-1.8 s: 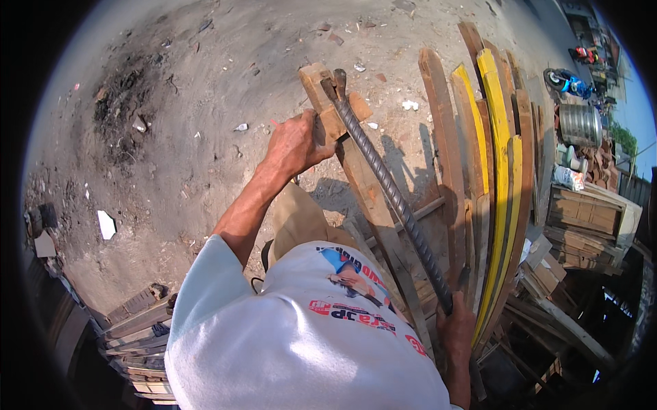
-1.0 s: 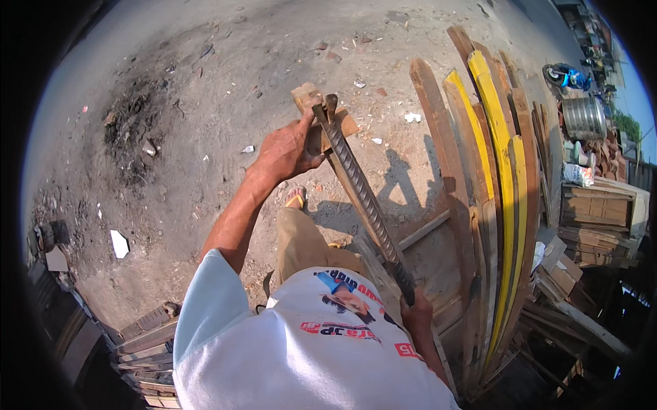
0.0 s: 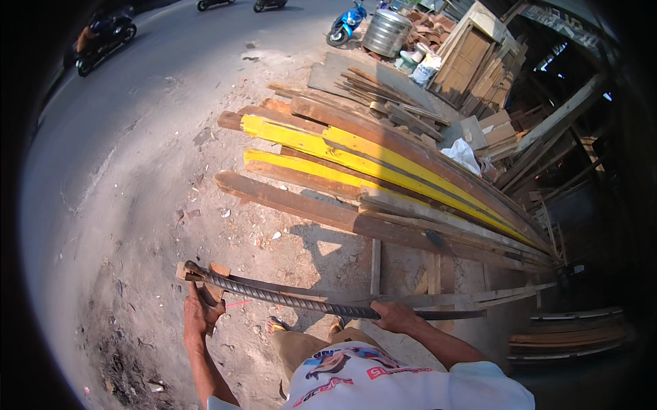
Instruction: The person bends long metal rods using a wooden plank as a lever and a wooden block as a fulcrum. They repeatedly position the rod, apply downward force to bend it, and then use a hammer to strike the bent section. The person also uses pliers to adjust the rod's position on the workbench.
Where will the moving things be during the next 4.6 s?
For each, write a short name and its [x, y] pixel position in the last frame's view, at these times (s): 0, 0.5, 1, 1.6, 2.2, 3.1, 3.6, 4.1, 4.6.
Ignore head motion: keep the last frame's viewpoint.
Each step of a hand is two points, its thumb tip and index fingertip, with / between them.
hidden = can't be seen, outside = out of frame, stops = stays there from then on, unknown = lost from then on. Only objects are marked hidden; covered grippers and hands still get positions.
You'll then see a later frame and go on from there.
ribbed steel rebar crowbar: [313, 305] [329, 309] [310, 315] [316, 336] [299, 324] [344, 289] [314, 304] [345, 290] [339, 289]
short wooden block: [214, 285] [207, 285] [214, 280] [228, 256] [466, 287] [399, 293] [377, 279] [315, 259] [291, 266]
left hand: [223, 301]/[199, 280] [212, 301]/[192, 279] [221, 300]/[203, 273] [221, 279]/[227, 245] [481, 285]/[462, 279] [392, 312]/[390, 286] [390, 310]/[374, 280] [337, 297]/[320, 254] [314, 292]/[298, 256]
right hand: [371, 323]/[376, 311] [365, 325]/[368, 312] [359, 335]/[361, 322] [368, 351]/[366, 349] [378, 349]/[373, 346] [435, 306]/[438, 293] [586, 274]/[574, 252] [597, 267]/[569, 249] [574, 262]/[561, 243]

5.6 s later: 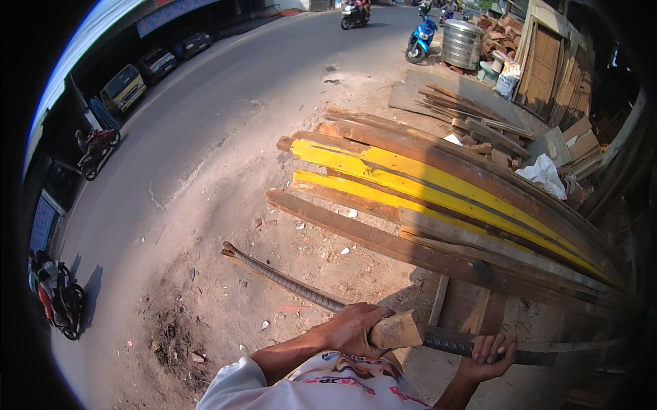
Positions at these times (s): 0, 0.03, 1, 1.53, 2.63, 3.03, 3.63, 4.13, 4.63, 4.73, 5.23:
ribbed steel rebar crowbar: [337, 307] [339, 306] [340, 299] [350, 309] [340, 314] [350, 305] [405, 326] [417, 322] [382, 323] [406, 332] [423, 328]
short wooden block: [393, 332] [396, 332] [411, 321] [408, 330] [401, 334] [407, 320] [394, 311] [260, 300] [270, 287] [260, 293] [260, 284]
left hand: [382, 350]/[393, 316] [382, 350]/[394, 316] [394, 342]/[396, 312] [395, 343]/[397, 319] [390, 350]/[392, 325] [394, 338]/[397, 314] [391, 330]/[393, 306] [245, 286]/[251, 280] [253, 284]/[272, 268] [252, 285]/[273, 269] [252, 297]/[270, 285]
right hand: [517, 343]/[502, 352] [517, 343]/[502, 351] [489, 337]/[489, 334] [471, 352]/[488, 345] [443, 362]/[460, 357] [444, 349]/[462, 340] [434, 346]/[447, 340] [429, 336]/[437, 332] [430, 349]/[442, 342] [429, 347]/[439, 341] [436, 340]/[442, 336]

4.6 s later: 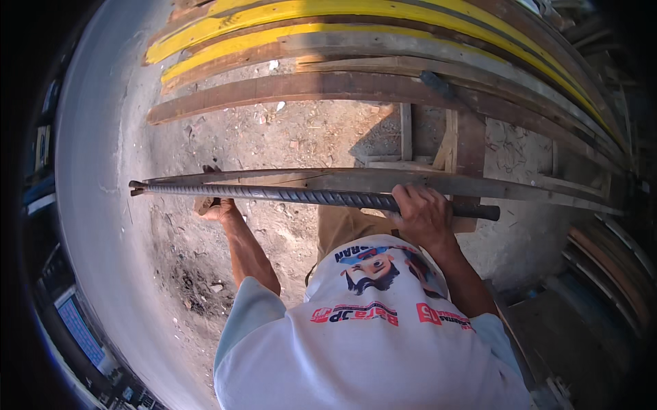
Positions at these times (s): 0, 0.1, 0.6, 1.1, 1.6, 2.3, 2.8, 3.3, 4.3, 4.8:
ribbed steel rebar crowbar: [308, 196] [338, 198] [349, 184] [444, 204] [430, 184] [456, 194] [450, 187] [437, 182] [435, 195] [449, 193]
short wooden block: [205, 202] [202, 214] [197, 205] [266, 215] [362, 204] [325, 206] [336, 241] [346, 235] [343, 236] [358, 231]
left hand: [189, 212]/[196, 183] [190, 213]/[198, 183] [197, 223]/[207, 198] [259, 225]/[258, 192] [337, 214]/[347, 181] [303, 216]/[310, 196] [323, 243]/[323, 232] [355, 224]/[325, 222] [345, 225]/[330, 220] [362, 221]/[342, 215]
right hand: [387, 211]/[400, 199] [385, 208]/[396, 198] [391, 196]/[398, 188] [485, 213]/[490, 207] [532, 209]/[540, 202] [506, 211]/[516, 199] [505, 203]/[515, 190] [509, 202]/[521, 190] [491, 195]/[497, 179] [485, 195]/[493, 178]

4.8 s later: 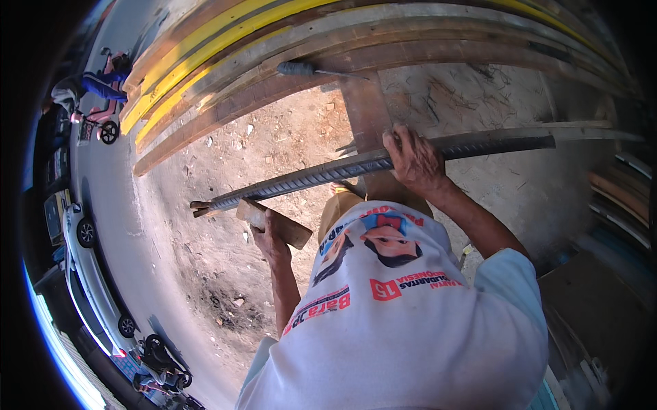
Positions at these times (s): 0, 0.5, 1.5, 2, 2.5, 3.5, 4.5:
ribbed steel rebar crowbar: [359, 168] [349, 169] [245, 211] [178, 229] [160, 207] [233, 190] [357, 193]
short wooden block: [274, 223] [300, 223] [293, 221] [248, 206] [218, 201] [219, 198] [179, 198]
left hand: [268, 214]/[263, 212] [296, 211]/[287, 211] [314, 233]/[288, 225] [266, 222]/[247, 218] [235, 213]/[222, 212] [233, 217]/[209, 209] [192, 209]/[170, 185]
right hand: [398, 158]/[390, 136] [400, 188]/[398, 177] [515, 100]/[440, 117] unknown

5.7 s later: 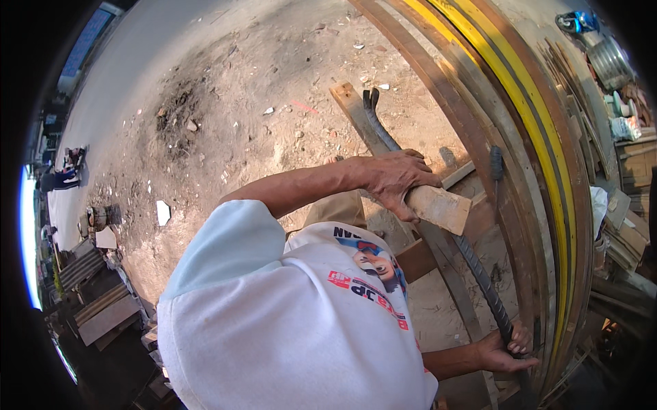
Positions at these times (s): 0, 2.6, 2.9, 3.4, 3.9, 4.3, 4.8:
ribbed steel rebar crowbar: [457, 238] [328, 4] [345, 35] [442, 35] [427, 70] [514, 233] [427, 234]
short wooden block: [433, 206] [350, 29] [382, 79] [393, 101] [434, 129] [439, 193] [412, 245]
left hand: [412, 221]/[436, 193] [351, 56]/[341, 17] [374, 104]/[370, 54] [392, 120]/[399, 51] [422, 145]/[426, 70] [418, 190]/[454, 144] [394, 240]/[442, 226]

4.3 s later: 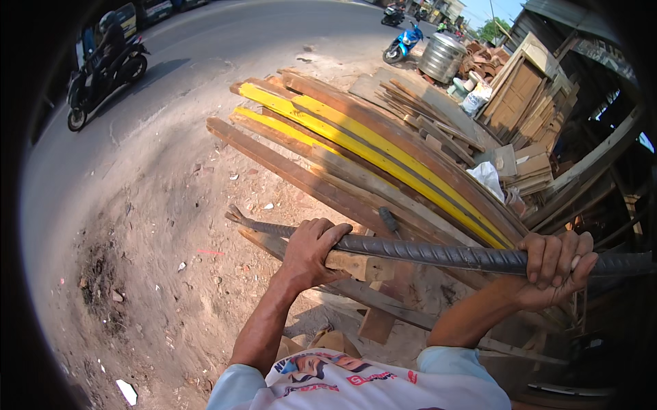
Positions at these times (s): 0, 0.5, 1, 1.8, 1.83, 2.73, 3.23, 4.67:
ribbed steel rebar crowbar: [411, 251] [366, 298] [336, 308] [324, 340] [321, 337] [340, 354] [425, 400] [516, 402]
short wooden block: [354, 264] [361, 312] [217, 214] [342, 213] [362, 225] [326, 342] [392, 382] [504, 397]
left hand: [340, 272]/[345, 228] [346, 319]/[372, 285] [219, 211]/[225, 202] [348, 236]/[351, 213] [369, 251]/[373, 226] [312, 346]/[317, 331] [380, 398]/[380, 383] [502, 402]/[502, 393]
right hand: [590, 257]/[570, 267] [473, 325]/[466, 332] [440, 362]/[433, 367] [411, 392]/[401, 393] [410, 392]/[400, 393] [406, 400]/[397, 400] outside/[470, 409] outside/[528, 405]

